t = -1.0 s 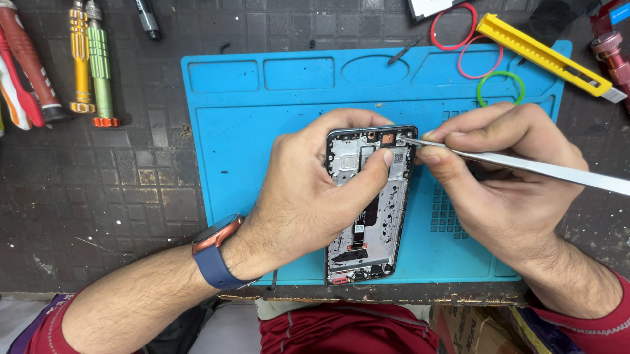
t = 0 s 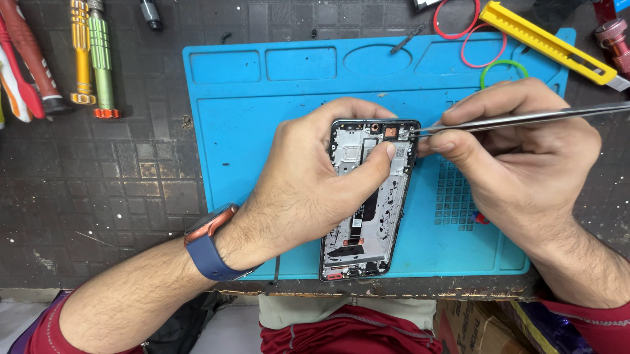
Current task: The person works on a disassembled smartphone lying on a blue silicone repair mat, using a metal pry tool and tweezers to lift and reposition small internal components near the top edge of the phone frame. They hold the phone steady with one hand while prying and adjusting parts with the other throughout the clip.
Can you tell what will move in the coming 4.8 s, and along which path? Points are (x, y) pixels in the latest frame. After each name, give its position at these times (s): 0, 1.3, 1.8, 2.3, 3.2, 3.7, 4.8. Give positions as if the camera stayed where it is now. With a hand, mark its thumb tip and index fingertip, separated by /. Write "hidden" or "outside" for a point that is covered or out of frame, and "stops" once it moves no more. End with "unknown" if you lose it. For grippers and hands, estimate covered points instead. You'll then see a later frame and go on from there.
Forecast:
disassembled smartphone frame: (366, 200) (368, 201) (368, 200) (357, 205) (358, 206) (351, 210) (350, 211)
long metal tweezers: (527, 119) (527, 103) (527, 110) (525, 105) (530, 93) (534, 141) (533, 155)
left hand: (392, 148)/(393, 127) (392, 151)/(392, 129) (393, 151)/(393, 128) (386, 160)/(387, 137) (385, 164)/(386, 139) (389, 170)/(396, 149) (393, 174)/(397, 153)
right hand: (441, 131)/(462, 115) (455, 119)/(466, 116) (443, 130)/(457, 119) (434, 140)/(447, 125) (437, 135)/(445, 127) (428, 169)/(448, 138) (427, 182)/(444, 148)

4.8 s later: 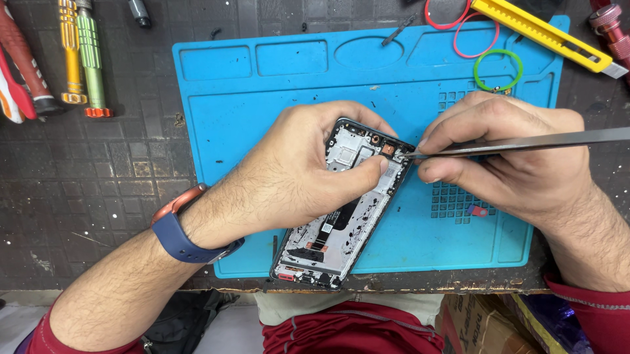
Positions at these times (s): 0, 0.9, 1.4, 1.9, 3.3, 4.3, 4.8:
disassembled smartphone frame: (344, 206) (343, 205) (341, 205) (341, 205) (343, 204) (357, 193) (357, 193)
long metal tweezers: (527, 144) (524, 136) (524, 134) (524, 138) (520, 138) (524, 108) (527, 125)
left hand: (386, 167)/(390, 145) (387, 168)/(391, 146) (386, 167)/(390, 145) (384, 167)/(387, 147) (382, 164)/(386, 143) (385, 149)/(376, 129) (385, 148)/(368, 126)
right hand: (421, 174)/(437, 140) (425, 165)/(441, 141) (424, 168)/(438, 138) (420, 171)/(437, 142) (434, 159)/(452, 141) (438, 131)/(465, 112) (431, 136)/(461, 121)

